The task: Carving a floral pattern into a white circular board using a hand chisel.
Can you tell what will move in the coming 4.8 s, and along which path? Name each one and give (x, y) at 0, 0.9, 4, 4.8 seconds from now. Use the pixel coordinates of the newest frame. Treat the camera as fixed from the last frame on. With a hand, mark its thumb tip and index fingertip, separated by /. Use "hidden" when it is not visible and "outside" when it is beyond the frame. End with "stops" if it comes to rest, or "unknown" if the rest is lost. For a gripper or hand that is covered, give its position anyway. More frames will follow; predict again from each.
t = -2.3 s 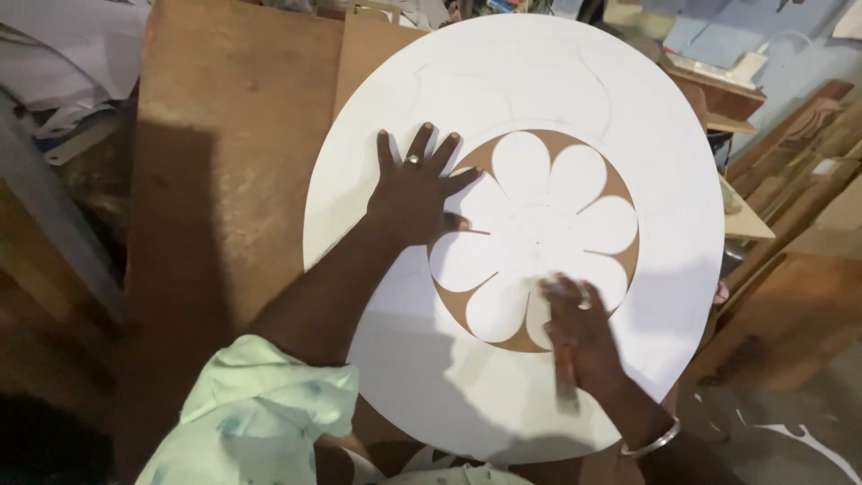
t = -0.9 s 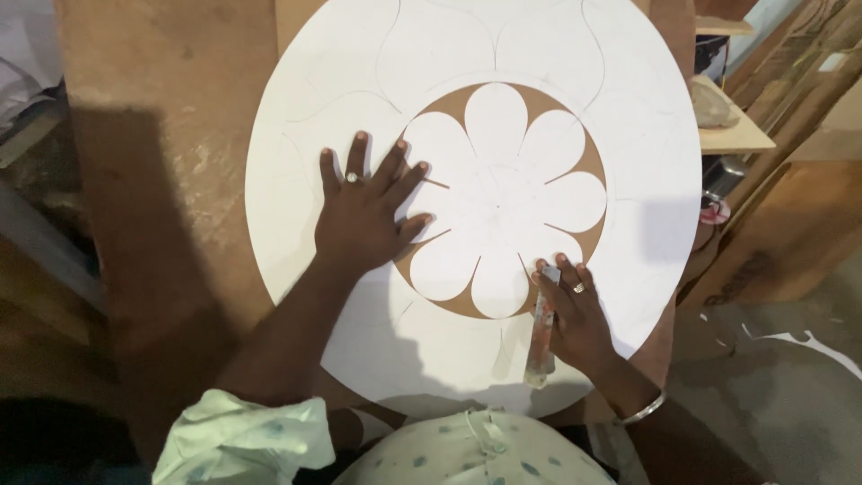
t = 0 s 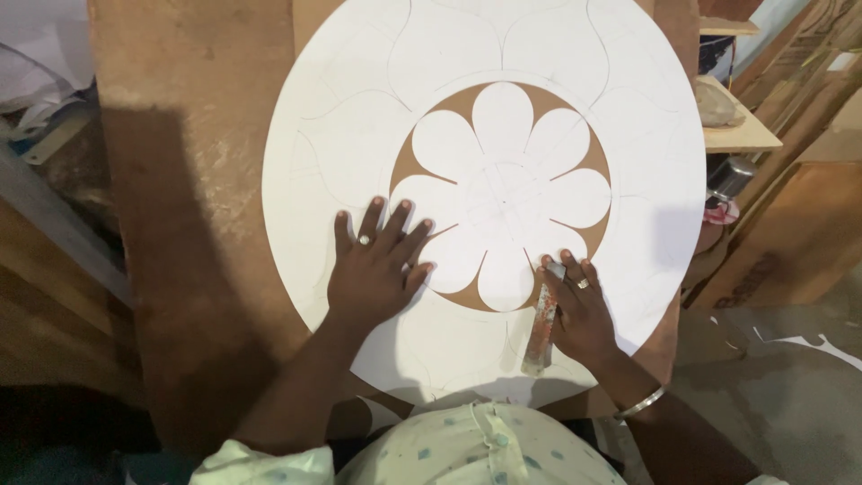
white circular board with flower pattern: (504, 202) (494, 185) (485, 190) (479, 193)
flat metal hand chisel: (543, 321) (731, 271) hidden hidden
left hand: (428, 264)/(425, 222) (419, 268)/(410, 225) (389, 224)/(427, 171) (386, 228)/(423, 174)
right hand: (555, 301)/(544, 268) (701, 238)/(687, 251) unknown

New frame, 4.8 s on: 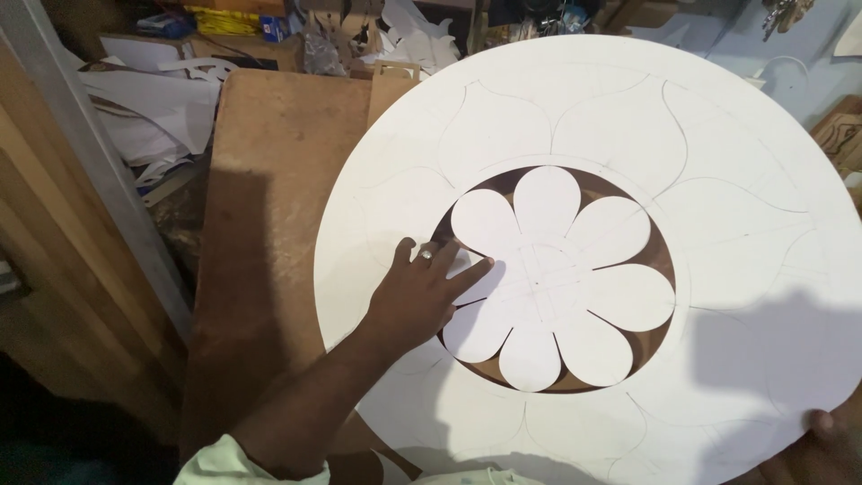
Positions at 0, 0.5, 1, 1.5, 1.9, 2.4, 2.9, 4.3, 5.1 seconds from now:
white circular board with flower pattern: (537, 283) (533, 292) (535, 299) (539, 308) (535, 303) (536, 321) (537, 311) (530, 294) (526, 287)
flat metal hand chisel: hidden hidden (800, 429) (720, 377) (677, 351) (652, 303) (633, 252) (623, 228) (623, 220)
left hand: (445, 302)/(488, 258) (445, 312)/(485, 265) (448, 320)/(475, 280) (447, 328)/(477, 287) (446, 322)/(473, 284) (482, 325)/(495, 274) (494, 315)/(502, 267) (492, 301)/(500, 260) (491, 296)/(498, 256)

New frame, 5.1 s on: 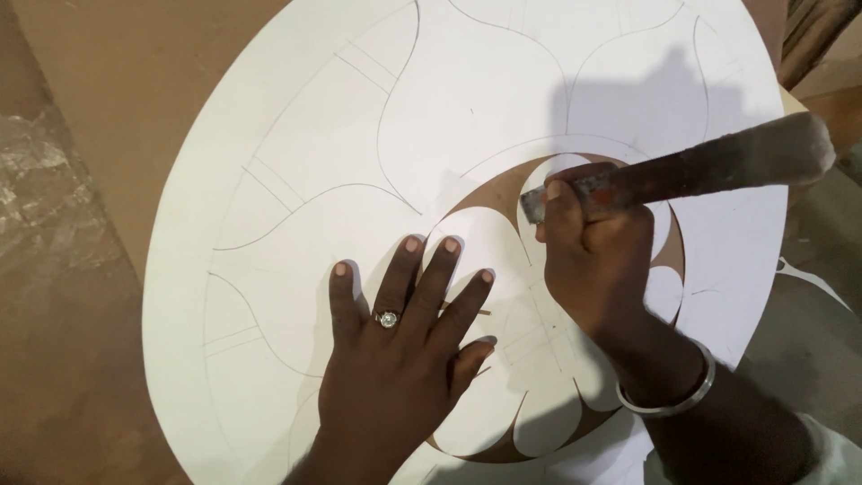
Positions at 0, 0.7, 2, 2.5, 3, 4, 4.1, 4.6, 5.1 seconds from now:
flat metal hand chisel: (671, 175) (662, 177) (652, 193) (644, 200) (643, 206) (641, 216) (640, 219) (639, 225) (636, 229)
right hand: (558, 186)/(549, 197) (551, 188)/(540, 204) (545, 208)/(536, 211) (540, 213)/(533, 220) (538, 220)/(535, 232) (540, 234)/(535, 236) (541, 236)/(536, 238) (543, 244)/(540, 245) (544, 249)/(541, 255)

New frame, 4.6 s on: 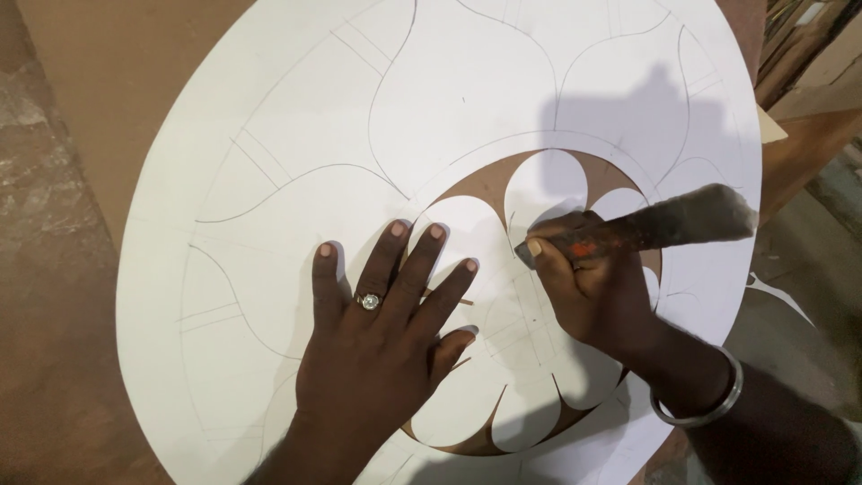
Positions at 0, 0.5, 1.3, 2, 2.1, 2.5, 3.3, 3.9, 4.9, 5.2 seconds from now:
white circular board with flower pattern: (528, 311) (530, 314) (567, 373) (576, 301) (574, 279) (553, 252) (530, 225) (529, 223) (580, 251) (567, 240)
flat metal hand chisel: (633, 230) (631, 234) (622, 324) (551, 268) (528, 255) (622, 254) (599, 256) (597, 254) (640, 308) (596, 365)
left hand: (472, 336)/(464, 266) (473, 335)/(465, 267) (487, 370)/(474, 289) (511, 429)/(458, 345) (520, 448)/(461, 368) (501, 456)/(482, 402) (482, 427)/(470, 376) (481, 424)/(468, 375) (473, 405)/(441, 332) (487, 415)/(435, 337)
right hand: (539, 246)/(537, 247) (540, 251)/(538, 256) (613, 315)/(610, 271) (549, 243)/(545, 179) (532, 235)/(512, 165) (550, 250)/(516, 231) (508, 262)/(506, 265) (505, 258)/(501, 266) (562, 299)/(552, 277) (588, 317)/(583, 281)

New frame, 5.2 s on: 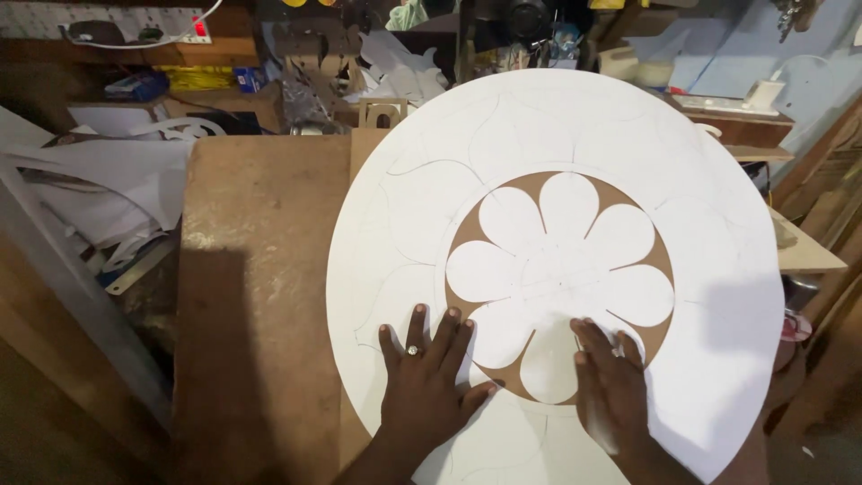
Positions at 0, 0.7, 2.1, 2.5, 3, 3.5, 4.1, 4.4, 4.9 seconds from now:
white circular board with flower pattern: (559, 284) (527, 295) (523, 254) (520, 255) (522, 263) (519, 265) stops
flat metal hand chisel: (593, 391) (554, 329) (672, 377) (669, 354) (636, 312) (623, 312) (623, 310) (614, 289) (614, 290)
left hand: (495, 389)/(466, 325) outside/(599, 473) (517, 357)/(510, 306) stops
right hand: (586, 352)/(582, 324) (555, 308)/(552, 268) (626, 360)/(588, 327) (595, 343)/(592, 327) (568, 311)/(563, 316) (557, 311)/(555, 319) (554, 308)/(556, 314) (549, 302)/(551, 312) (545, 303)/(549, 312)

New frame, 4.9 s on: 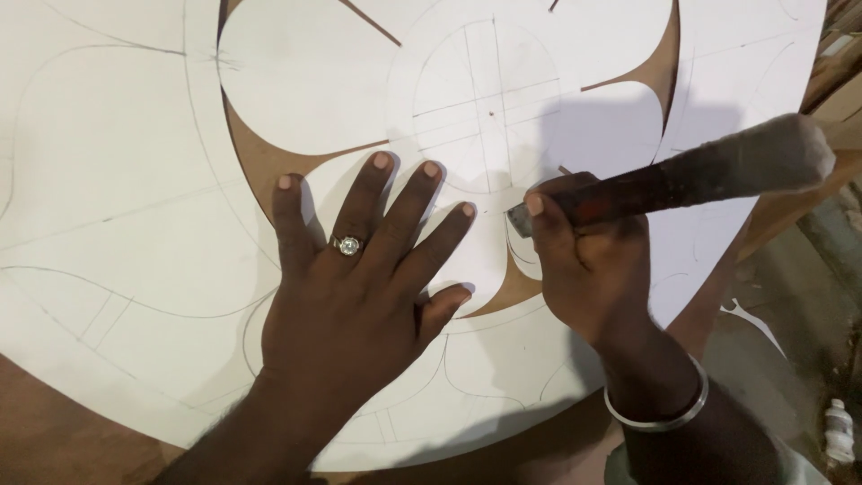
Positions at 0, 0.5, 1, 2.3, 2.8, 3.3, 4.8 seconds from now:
white circular board with flower pattern: (490, 115) (490, 112) (489, 109) (480, 105) (480, 103) (479, 98) (484, 95)
flat metal hand chisel: (663, 185) (663, 189) (659, 193) (646, 206) (647, 211) (649, 215) (644, 239)
left hand: (471, 293)/(461, 211) (469, 295)/(459, 210) (468, 287)/(459, 205) (460, 286)/(449, 202) (460, 287)/(448, 203) (461, 289)/(449, 201) (458, 285)/(450, 196)
right hand: (531, 198)/(530, 211) (526, 200)/(529, 213) (528, 207)/(528, 215) (524, 221)/(521, 232) (523, 223)/(521, 231) (528, 230)/(524, 233) (527, 254)/(530, 245)

